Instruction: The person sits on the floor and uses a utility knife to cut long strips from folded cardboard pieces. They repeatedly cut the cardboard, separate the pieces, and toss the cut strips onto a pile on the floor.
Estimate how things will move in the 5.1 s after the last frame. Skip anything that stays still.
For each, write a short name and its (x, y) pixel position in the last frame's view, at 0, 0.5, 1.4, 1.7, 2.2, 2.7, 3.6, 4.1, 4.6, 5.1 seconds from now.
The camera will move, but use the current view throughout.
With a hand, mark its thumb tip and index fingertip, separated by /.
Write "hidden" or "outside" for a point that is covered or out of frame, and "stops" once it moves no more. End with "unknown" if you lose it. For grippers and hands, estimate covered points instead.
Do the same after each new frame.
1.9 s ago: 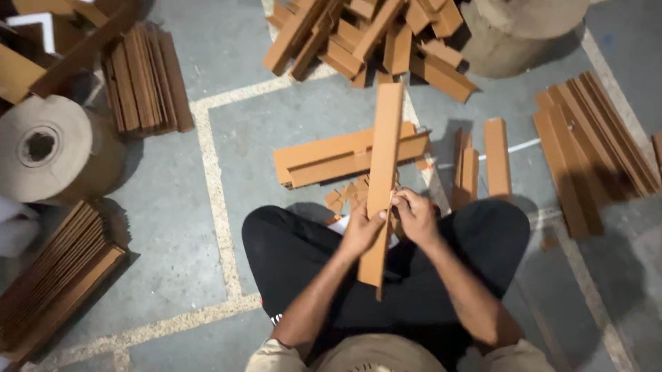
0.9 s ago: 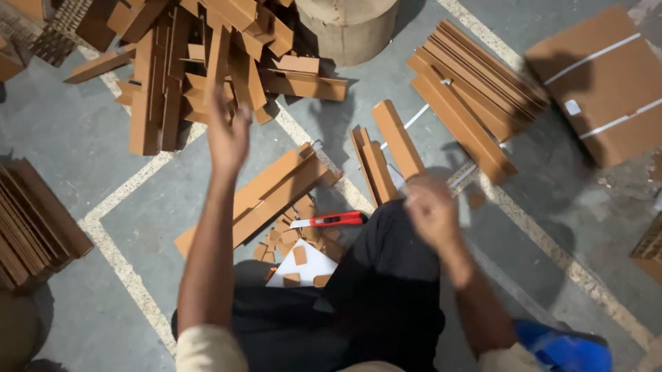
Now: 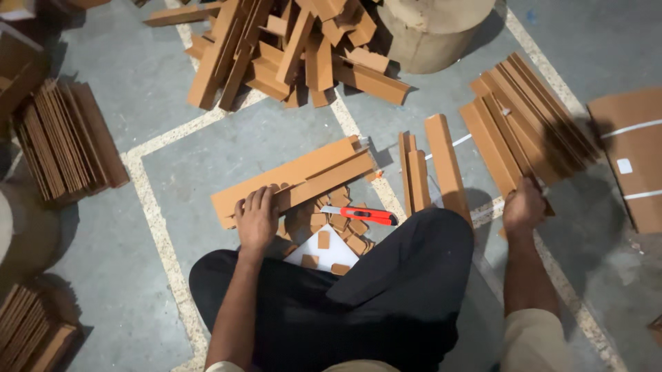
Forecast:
red utility knife: (364, 215) (364, 215) (364, 215) (364, 215) (364, 215) (364, 215) (317, 196) (310, 185) (306, 169) (320, 181)
notched cardboard template strip: (308, 186) (308, 188) (308, 193) (287, 179) (289, 178) (288, 176) (298, 175) (302, 172) (299, 173) (299, 166)
folded cardboard strip: (503, 155) (490, 153) (281, 180) (281, 167) (280, 169) (278, 168) (322, 158) (322, 155) (316, 155) (323, 147)
left hand: (275, 207)/(269, 187) (270, 205)/(270, 197) (254, 209)/(258, 200) (228, 190)/(219, 170) (208, 194)/(204, 193) (208, 198)/(205, 195) (280, 174)/(282, 169) (286, 169)/(287, 164) (286, 173)/(285, 164) (285, 163)/(289, 151)
right hand: (514, 187)/(521, 181) (497, 183)/(503, 176) (325, 154)/(321, 139) (362, 143)/(358, 128) (349, 151)/(354, 149) (349, 150)/(349, 144) (318, 215)/(320, 194) (305, 199)/(312, 189) (301, 181)/(311, 175) (313, 202)/(322, 190)

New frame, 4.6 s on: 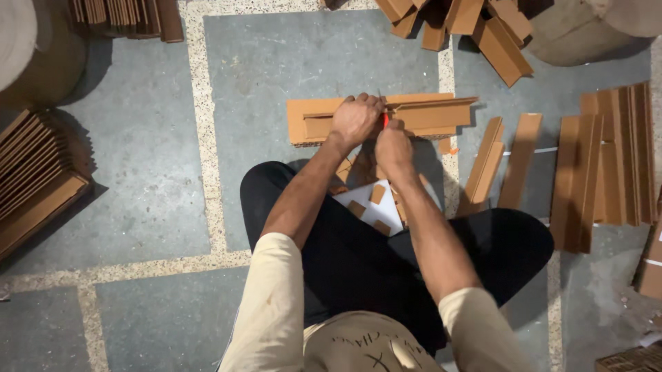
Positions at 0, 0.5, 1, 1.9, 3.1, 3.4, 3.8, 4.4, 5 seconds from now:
red utility knife: (386, 119) (405, 143) (403, 135) (402, 131) (429, 183) stops
notched cardboard template strip: (381, 121) (382, 113) (382, 120) (379, 118) (388, 141) (403, 139) stops
folded cardboard strip: (419, 112) (427, 104) (426, 110) (428, 110) (415, 58) (488, 145) (468, 159) (445, 185) (526, 32)
left hand: (375, 117)/(377, 107) (376, 105)/(385, 94) (382, 116)/(385, 104) (385, 116)/(387, 106) (377, 148)/(377, 123) (429, 183)/(427, 171) (435, 200)/(435, 196) (411, 202)/(412, 192) (432, 158)/(422, 122)
right hand: (382, 131)/(393, 128) (400, 162)/(411, 153) (396, 148)/(407, 148) (400, 150)/(409, 142) (450, 105)/(450, 93) (449, 168)/(454, 165) (455, 192)/(451, 188) (439, 207)/(439, 207) (491, 131)/(503, 106)

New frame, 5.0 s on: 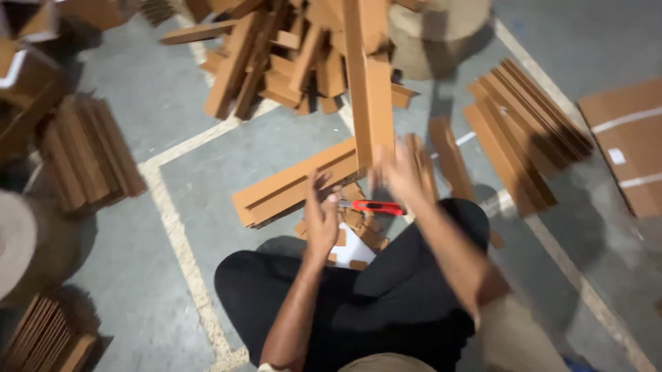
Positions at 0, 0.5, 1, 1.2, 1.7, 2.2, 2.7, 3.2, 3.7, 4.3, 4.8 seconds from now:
red utility knife: (374, 208) (374, 208) (374, 208) (374, 208) (374, 208) (374, 208) (374, 208) (374, 208) (353, 213) (318, 189) (320, 186)
notched cardboard template strip: (308, 188) (308, 188) (313, 185) (341, 207) (310, 201) (310, 184) (309, 183) stops
folded cardboard strip: (369, 83) hidden hidden hidden (311, 14) stops
folded cardboard strip: (504, 160) (519, 170) (465, 141) (380, 155) (304, 180) (308, 173) (307, 172) (302, 169) (313, 169) (338, 162) (336, 161)
left hand: (333, 192)/(315, 169) (277, 228)/(263, 210) (293, 193)/(294, 180) (308, 214)/(311, 207) (282, 202)/(286, 195) (250, 195)/(230, 179) (240, 197)/(237, 197) (225, 201)/(211, 193) (293, 179)/(292, 166) (303, 175)/(304, 171) (303, 177)/(305, 168)
right hand: (379, 156)/(381, 135) (521, 173)/(532, 167) (493, 180)/(494, 172) (435, 153)/(432, 148) (352, 154)/(350, 148) (372, 162)/(372, 153) (368, 160)/(369, 157) (365, 172)/(365, 164) (368, 223)/(365, 211) (319, 203)/(325, 193) (321, 199)/(330, 194)

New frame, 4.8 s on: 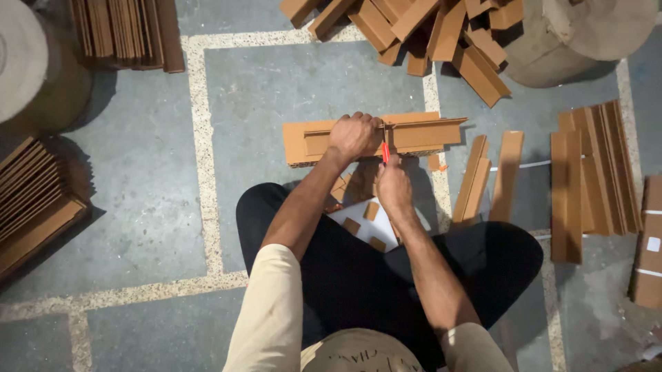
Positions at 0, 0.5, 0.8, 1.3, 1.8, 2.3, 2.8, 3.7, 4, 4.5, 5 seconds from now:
red utility knife: (386, 151) (385, 138) (398, 162) (397, 150) (392, 139) (400, 197) (419, 201) stops
notched cardboard template strip: (376, 138) (377, 134) (378, 139) (377, 136) (374, 139) (378, 148) (379, 146) (382, 153) stops
folded cardboard strip: (416, 131) (417, 125) (419, 128) (420, 128) (422, 129) (414, 141) (392, 135) (455, 158) (448, 168) (419, 174) (408, 170)
left hand: (369, 134)/(373, 125) (369, 127)/(374, 120) (369, 127)/(374, 117) (379, 134)/(383, 123) (380, 136)/(382, 131) (383, 141)/(380, 134) (361, 158)/(368, 134) (407, 198)/(408, 182) (406, 202)/(403, 201) (391, 198)/(387, 195) (394, 198)/(398, 190)
right hand: (380, 164)/(390, 163) (383, 150)/(391, 146) (393, 173)/(403, 168) (390, 162)/(401, 163) (391, 154)/(397, 154) (409, 198)/(405, 191) (390, 136)/(387, 130) (428, 182)/(426, 187) (431, 189)/(431, 180) (410, 184)/(411, 195) (414, 178)/(415, 194)

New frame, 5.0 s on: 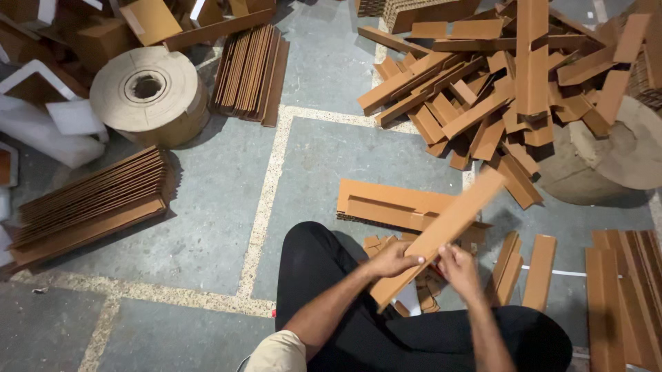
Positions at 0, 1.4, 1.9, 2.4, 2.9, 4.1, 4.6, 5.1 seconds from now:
notched cardboard template strip: (414, 218) (414, 218) (414, 218) (414, 218) (417, 219) (415, 223) (406, 206) (404, 205)
folded cardboard strip: (440, 238) (598, 48) stops
folded cardboard strip: (539, 272) (539, 272) (539, 272) (539, 272) (518, 191) (408, 199) stops
left hand: (423, 260)/(427, 256) (421, 260)/(417, 221) (422, 263)/(419, 226) (420, 260)/(420, 228) (381, 208)/(387, 198) (370, 207)/(376, 199) (363, 182)/(366, 180) (347, 179)/(339, 175)
right hand: (444, 249)/(442, 265) (493, 238)/(498, 222) (558, 290)/(571, 286) (558, 298)/(565, 302) (552, 250)/(554, 238) (490, 219)/(489, 209) (459, 217)/(458, 211) (459, 215)/(468, 212)

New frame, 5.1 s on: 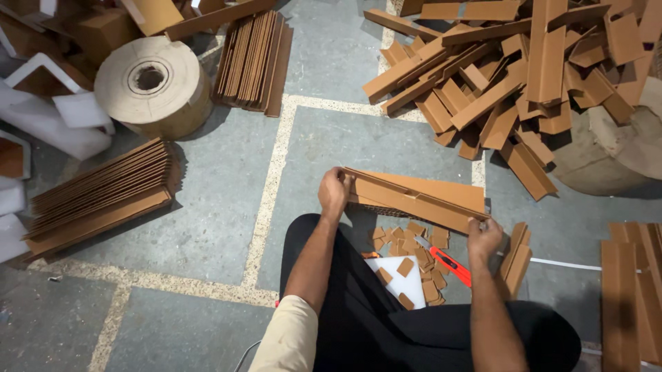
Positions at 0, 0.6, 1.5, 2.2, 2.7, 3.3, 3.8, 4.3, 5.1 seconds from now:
red utility knife: (449, 265) (449, 265) (449, 265) (441, 262) (442, 256) (441, 236) (431, 220) (422, 210) (447, 262)
folded cardboard strip: (414, 192) (414, 194) (415, 195) (417, 196) (426, 201) (460, 209) stops
left hand: (351, 177)/(343, 172) (352, 178)/(344, 171) (345, 177)/(343, 176) (333, 178)/(332, 169) (374, 184)/(377, 161) (417, 197)/(420, 193) (417, 199)/(416, 195) stops
right hand: (471, 214)/(481, 211) (473, 217)/(481, 214) (478, 219)/(481, 219) (450, 276)/(456, 268) (441, 268)/(449, 253) (432, 250)/(441, 240) (422, 233)/(432, 231) (418, 218)/(427, 216) (442, 251)/(441, 250)

